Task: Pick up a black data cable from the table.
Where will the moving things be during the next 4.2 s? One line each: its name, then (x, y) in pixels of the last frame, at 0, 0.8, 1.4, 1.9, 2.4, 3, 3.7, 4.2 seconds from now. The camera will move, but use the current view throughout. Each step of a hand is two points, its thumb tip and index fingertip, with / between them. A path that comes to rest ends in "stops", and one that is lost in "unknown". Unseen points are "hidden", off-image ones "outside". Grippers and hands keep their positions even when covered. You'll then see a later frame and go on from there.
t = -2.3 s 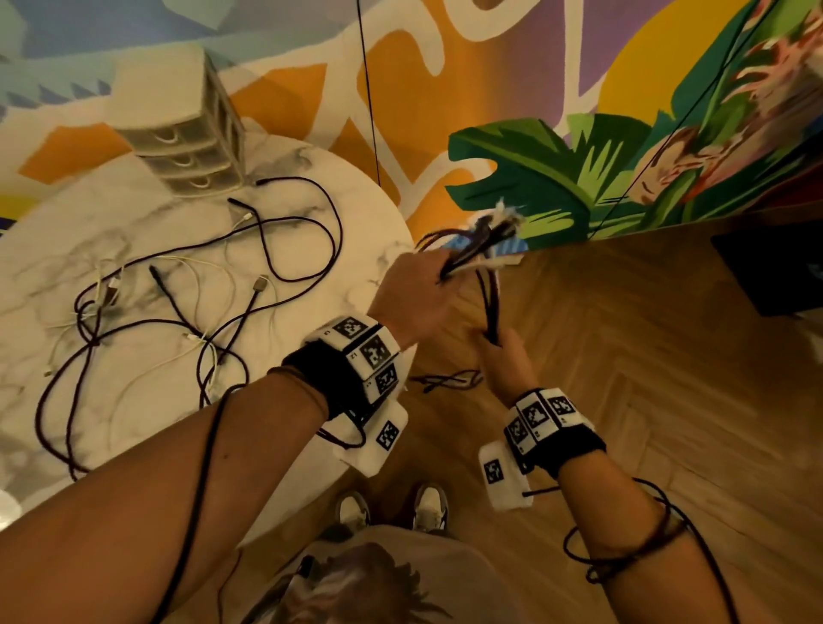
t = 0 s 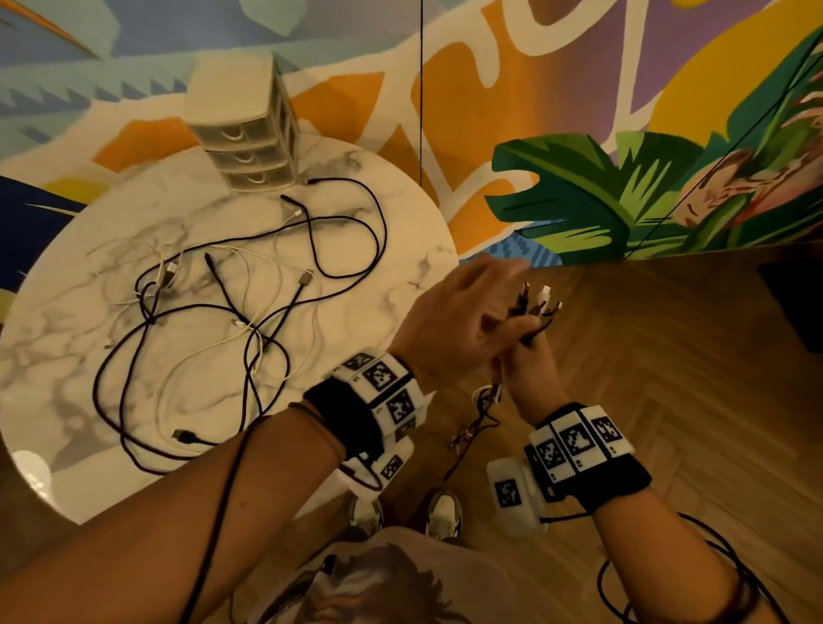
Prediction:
bundle of data cables: (521, 335) (476, 389) (459, 359) (394, 348) (403, 349) (399, 342) (385, 329) (382, 336)
black data cable with silver plug: (100, 386) (100, 386) (100, 386) (100, 386) (100, 386) (152, 429) (167, 435) (174, 435)
left hand: (535, 315)/(524, 275) (541, 319)/(530, 319) (315, 357)/(301, 340) (354, 369)/(352, 371) (300, 339)/(300, 336) (277, 311)/(278, 320) (304, 321)/(294, 305) (334, 303)/(345, 302)
right hand: (486, 313)/(470, 322) (479, 341)/(480, 322) (427, 338)/(400, 367) (361, 342)/(357, 361) (374, 340)/(356, 365) (376, 335)/(379, 372) (356, 328)/(354, 346) (344, 338)/(340, 357)

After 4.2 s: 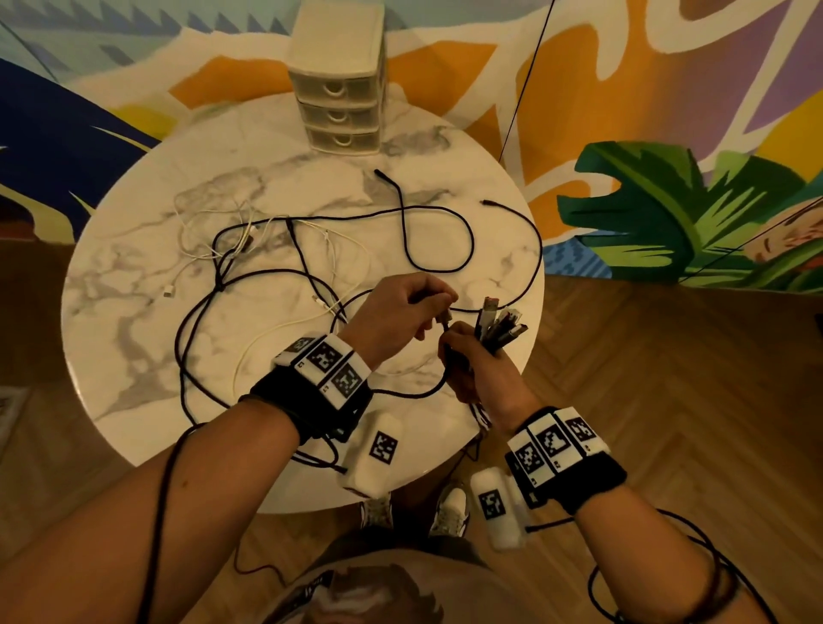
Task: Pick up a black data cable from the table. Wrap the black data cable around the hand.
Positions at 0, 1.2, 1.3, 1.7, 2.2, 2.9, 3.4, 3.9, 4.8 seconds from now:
bundle of data cables: (491, 341) (560, 332) (564, 334) (511, 350) (557, 350) (558, 364) (589, 363) (612, 359) (763, 428)
black data cable with silver plug: (276, 412) (316, 406) (307, 404) (332, 346) (368, 394) (364, 365) (393, 364) (437, 402) (654, 470)
left hand: (444, 297)/(455, 297) (393, 395)/(377, 420) (375, 385)/(363, 413) (445, 328)/(426, 337) (383, 393)/(377, 396) (314, 370)/(310, 367) (282, 296)/(273, 307) (408, 390)/(401, 434) (530, 431)/(517, 428)
right hand: (446, 334)/(444, 355) (539, 282)/(538, 334) (539, 292)/(529, 341) (467, 315)/(454, 376) (535, 311)/(482, 315) (538, 328)/(483, 344) (573, 318)/(514, 343) (605, 313)/(561, 346) (743, 381)/(683, 411)

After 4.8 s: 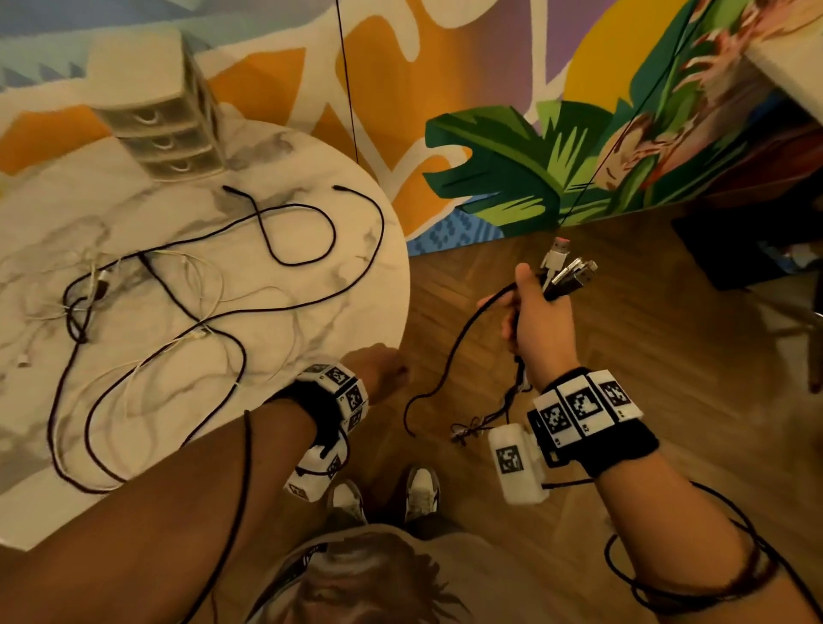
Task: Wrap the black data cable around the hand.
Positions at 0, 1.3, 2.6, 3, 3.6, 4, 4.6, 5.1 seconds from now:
bundle of data cables: (547, 296) (520, 190) (463, 262) (433, 258) (419, 332) (445, 289) (428, 318) (419, 345)
black data cable: (225, 314) (225, 314) (225, 314) (225, 314) (225, 314) (225, 314) (220, 334) (223, 352)
left hand: (410, 373)/(404, 377) (538, 192)/(517, 212) (454, 282)/(448, 264) (401, 278)/(394, 284) (458, 267)/(445, 263) (336, 306)/(327, 294) (384, 360)/(370, 350) (361, 394)/(361, 391)
right hand: (524, 265)/(492, 304) (440, 291)/(457, 304) (418, 237)/(392, 268) (404, 251)/(384, 272) (420, 274)/(393, 276) (417, 275)/(416, 319) (405, 312)/(400, 348) (395, 343)/(387, 373)

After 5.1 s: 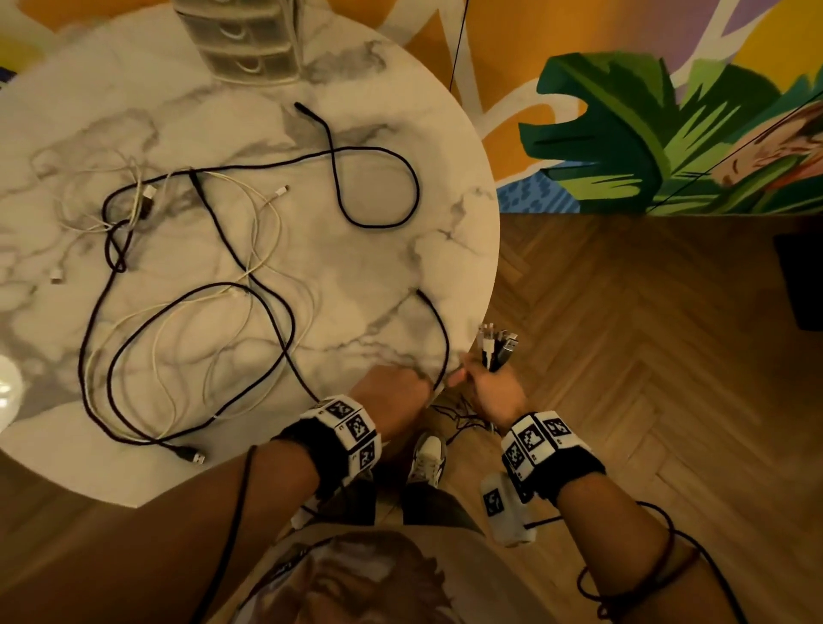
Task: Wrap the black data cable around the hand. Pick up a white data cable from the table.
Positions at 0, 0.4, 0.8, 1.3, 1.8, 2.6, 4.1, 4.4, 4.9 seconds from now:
bundle of data cables: (495, 360) (466, 367) (491, 373) (492, 347) (529, 312) (515, 284) (545, 348) (613, 351) (625, 355)
black data cable: (283, 347) (288, 358) (295, 355) (320, 331) (355, 305) (392, 302) (513, 326) (555, 382) (566, 402)
left hand: (418, 400)/(416, 393) (433, 397)/(427, 381) (454, 402)/(442, 384) (428, 353)/(404, 368) (334, 311)/(319, 323) (325, 301)/(315, 310) (458, 236)/(483, 253) (562, 308)/(562, 327) (623, 325)/(612, 317)
right hand: (465, 350)/(450, 383) (440, 361)/(437, 368) (463, 363)/(455, 377) (464, 326)/(450, 344) (503, 298)/(495, 323) (485, 264)/(464, 267) (522, 335)/(516, 369) (570, 333)/(545, 356) (565, 330)/(565, 358)

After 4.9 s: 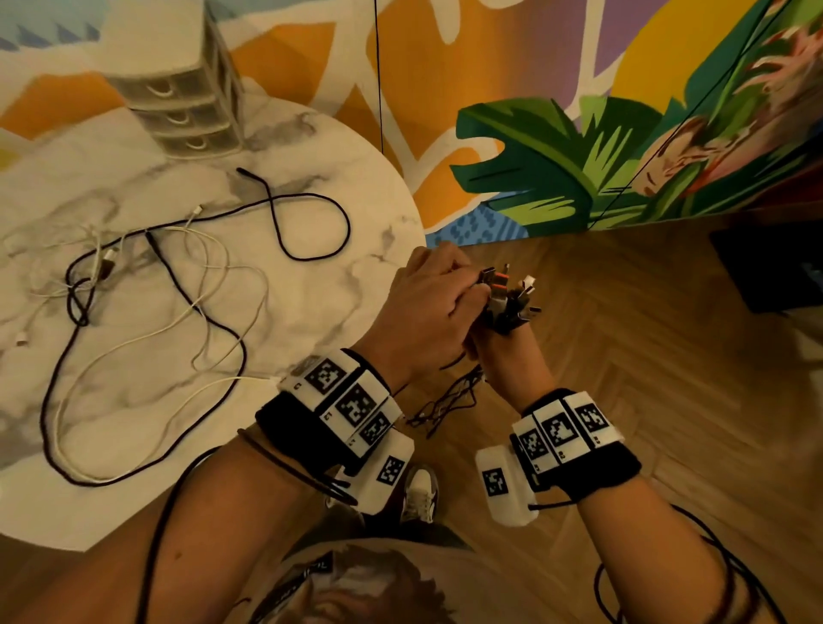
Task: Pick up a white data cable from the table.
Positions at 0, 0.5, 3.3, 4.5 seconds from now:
bundle of data cables: (502, 315) (522, 268) (474, 324) (341, 336)
white data cable: (190, 308) (190, 308) (190, 308) (151, 319)
left hand: (482, 285)/(487, 286) (497, 300)/(520, 297) (467, 292)/(458, 272) (306, 331)/(315, 323)
right hand: (459, 307)/(456, 327) (479, 240)/(444, 259) (431, 322)/(434, 352) (303, 340)/(309, 374)

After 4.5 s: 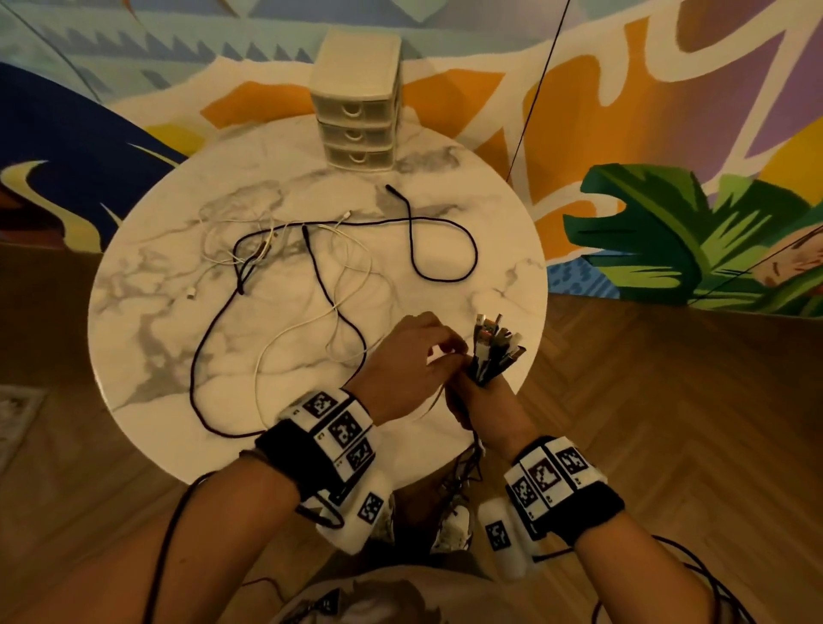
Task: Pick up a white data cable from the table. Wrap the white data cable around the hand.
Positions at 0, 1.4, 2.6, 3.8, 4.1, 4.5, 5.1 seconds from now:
bundle of data cables: (486, 364) (569, 381) (592, 362) (652, 325) (614, 334) (544, 315) (456, 276)
long black data cable: (267, 229) (267, 229) (267, 229) (292, 251) (298, 268) (288, 258) (335, 299)
white data cable: (332, 309) (354, 331) (355, 295) (450, 277) (423, 311) (431, 243) (407, 299)
thin white data cable: (229, 242) (229, 242) (229, 242) (254, 259) (267, 258) (265, 256) (312, 289)
left hand: (460, 352)/(467, 347) (489, 409)/(495, 399) (385, 297)/(376, 309) (335, 261)/(334, 261) (357, 272)/(352, 273) (352, 240)/(346, 251) (388, 308)/(390, 302)
right hand: (448, 359)/(451, 392) (524, 338)/(521, 390) (563, 325)/(527, 314) (617, 285)/(578, 287) (591, 299)/(552, 307) (509, 304)/(506, 331) (428, 276)/(413, 287)

